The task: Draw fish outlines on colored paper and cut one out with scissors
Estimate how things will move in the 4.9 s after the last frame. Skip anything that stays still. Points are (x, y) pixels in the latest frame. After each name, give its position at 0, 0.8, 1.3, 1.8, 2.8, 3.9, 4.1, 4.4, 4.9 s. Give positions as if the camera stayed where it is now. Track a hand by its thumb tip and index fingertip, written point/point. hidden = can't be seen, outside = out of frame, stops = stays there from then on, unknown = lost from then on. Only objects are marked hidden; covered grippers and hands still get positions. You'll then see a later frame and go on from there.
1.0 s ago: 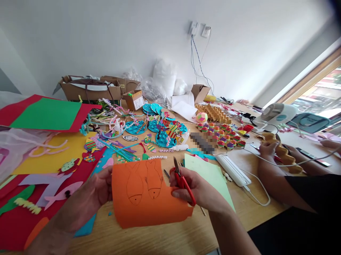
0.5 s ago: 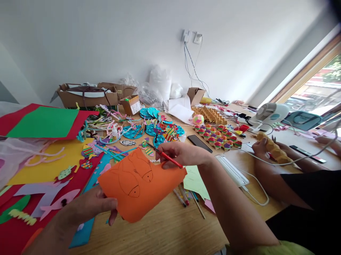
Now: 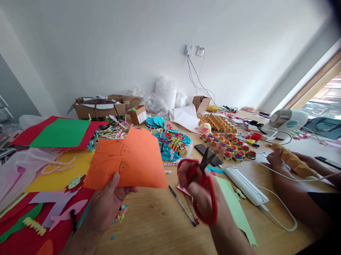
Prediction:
orange paper with fish outlines: (124, 163) (126, 177) (131, 186) (130, 157) (137, 170) (136, 176) (136, 176) (137, 178) (136, 181)
red-handled scissors: (200, 183) (182, 173) (186, 178) (188, 208) (175, 210) (175, 212) (175, 213) (170, 215) (175, 215)
right hand: (178, 180)/(176, 176) (171, 166)/(176, 169) (173, 169)/(178, 171) (174, 195)/(173, 200) (160, 199)/(163, 212) (163, 203)/(162, 221) (161, 205)/(164, 224) (159, 210)/(163, 219) (167, 204)/(156, 224)

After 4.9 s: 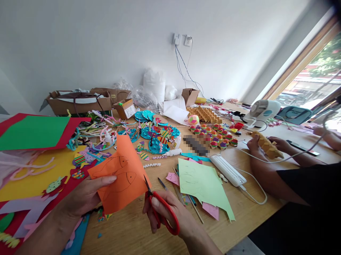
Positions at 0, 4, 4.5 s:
orange paper with fish outlines: (120, 177) (127, 188) (128, 191)
red-handled scissors: (160, 207) (156, 216) (156, 216)
left hand: (117, 178)/(123, 162) (119, 194)/(131, 176) (121, 198)/(132, 185)
right hand: (151, 197)/(142, 217) (151, 201)/(136, 227) (149, 200)/(142, 237)

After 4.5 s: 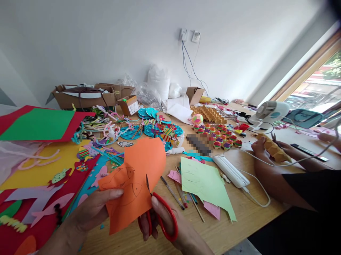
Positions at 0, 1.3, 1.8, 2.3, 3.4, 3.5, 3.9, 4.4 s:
orange paper with fish outlines: (131, 186) (132, 195) (135, 198) (132, 205) (130, 213) (130, 214) (131, 218) (133, 222)
red-handled scissors: (159, 212) (158, 212) (159, 213) (164, 214) (166, 218) (166, 218) (168, 219) (168, 220)
left hand: (124, 192)/(135, 180) (126, 200)/(134, 194) (129, 204)/(137, 202) (127, 207)/(136, 205) (125, 210)/(138, 204) (125, 210)/(138, 204) (128, 212)/(140, 207) (129, 217)/(142, 219)
right hand: (153, 195)/(145, 231) (151, 198)/(151, 229) (150, 200)/(148, 221) (155, 203)/(158, 225) (158, 209)/(160, 228) (158, 209)/(160, 228) (157, 211)/(164, 228) (156, 214)/(167, 228)

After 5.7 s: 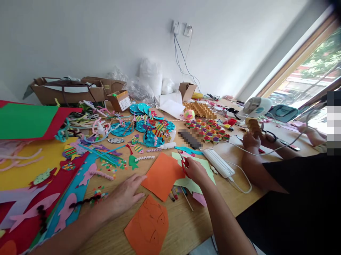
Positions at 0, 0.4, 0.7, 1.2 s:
plain orange paper offcut: (163, 176) (165, 176) (164, 173) (165, 197)
red-handled scissors: (184, 164) (182, 164) (185, 166) (199, 167)
left hand: (139, 194)/(147, 178) (146, 197)/(154, 181) (153, 186)/(154, 167) (150, 184)/(165, 179)
right hand: (184, 165)/(184, 165) (182, 166)/(182, 168) (177, 169)/(181, 169) (182, 181)/(182, 175)

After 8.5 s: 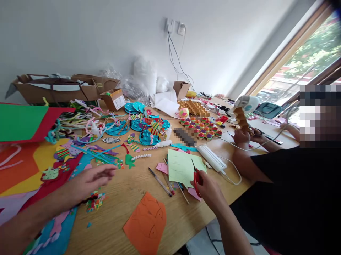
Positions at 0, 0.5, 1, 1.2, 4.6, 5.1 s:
orange paper with fish outlines: (146, 224) (146, 224) (146, 224) (146, 224) (174, 189) (187, 178)
red-handled scissors: (196, 179) (189, 182) (190, 181) (198, 180) hidden (212, 194)
light green paper with fish outlines: (184, 168) (184, 168) (187, 169) (187, 164) (98, 185) (98, 180)
left hand: (111, 177)/(113, 167) (168, 158)/(168, 156) (174, 156)/(174, 157) (179, 155)/(180, 154) (65, 177)/(62, 160) (74, 176)/(69, 159)
right hand: (193, 181)/(195, 182) (189, 185)/(189, 184) (185, 180)/(190, 184) (189, 176)/(195, 183) (184, 183)/(180, 181) (171, 182)/(169, 182)

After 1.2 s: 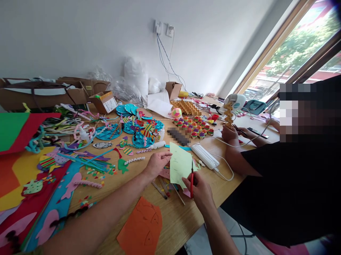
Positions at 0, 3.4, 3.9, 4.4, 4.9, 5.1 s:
orange paper with fish outlines: (141, 227) (167, 192) (180, 179) stops
red-handled scissors: (192, 181) hidden (206, 192) stops
light green paper with fish outlines: (181, 165) (84, 196) (83, 192) (100, 204) (140, 203) (145, 199)
grey pen with black tip: (159, 189) (159, 189) (159, 189) (157, 187) (176, 179) (171, 180)
left hand: (172, 156)/(173, 155) (46, 192)/(42, 172) (55, 190)/(50, 171) (106, 188)/(101, 177) (116, 206)/(120, 194) (117, 210)/(122, 197)
right hand: (183, 177)/(189, 183) (179, 185)/(175, 183) (165, 185)/(164, 185) (155, 191)/(152, 190) (166, 185)/(170, 177) (167, 184)/(168, 176)

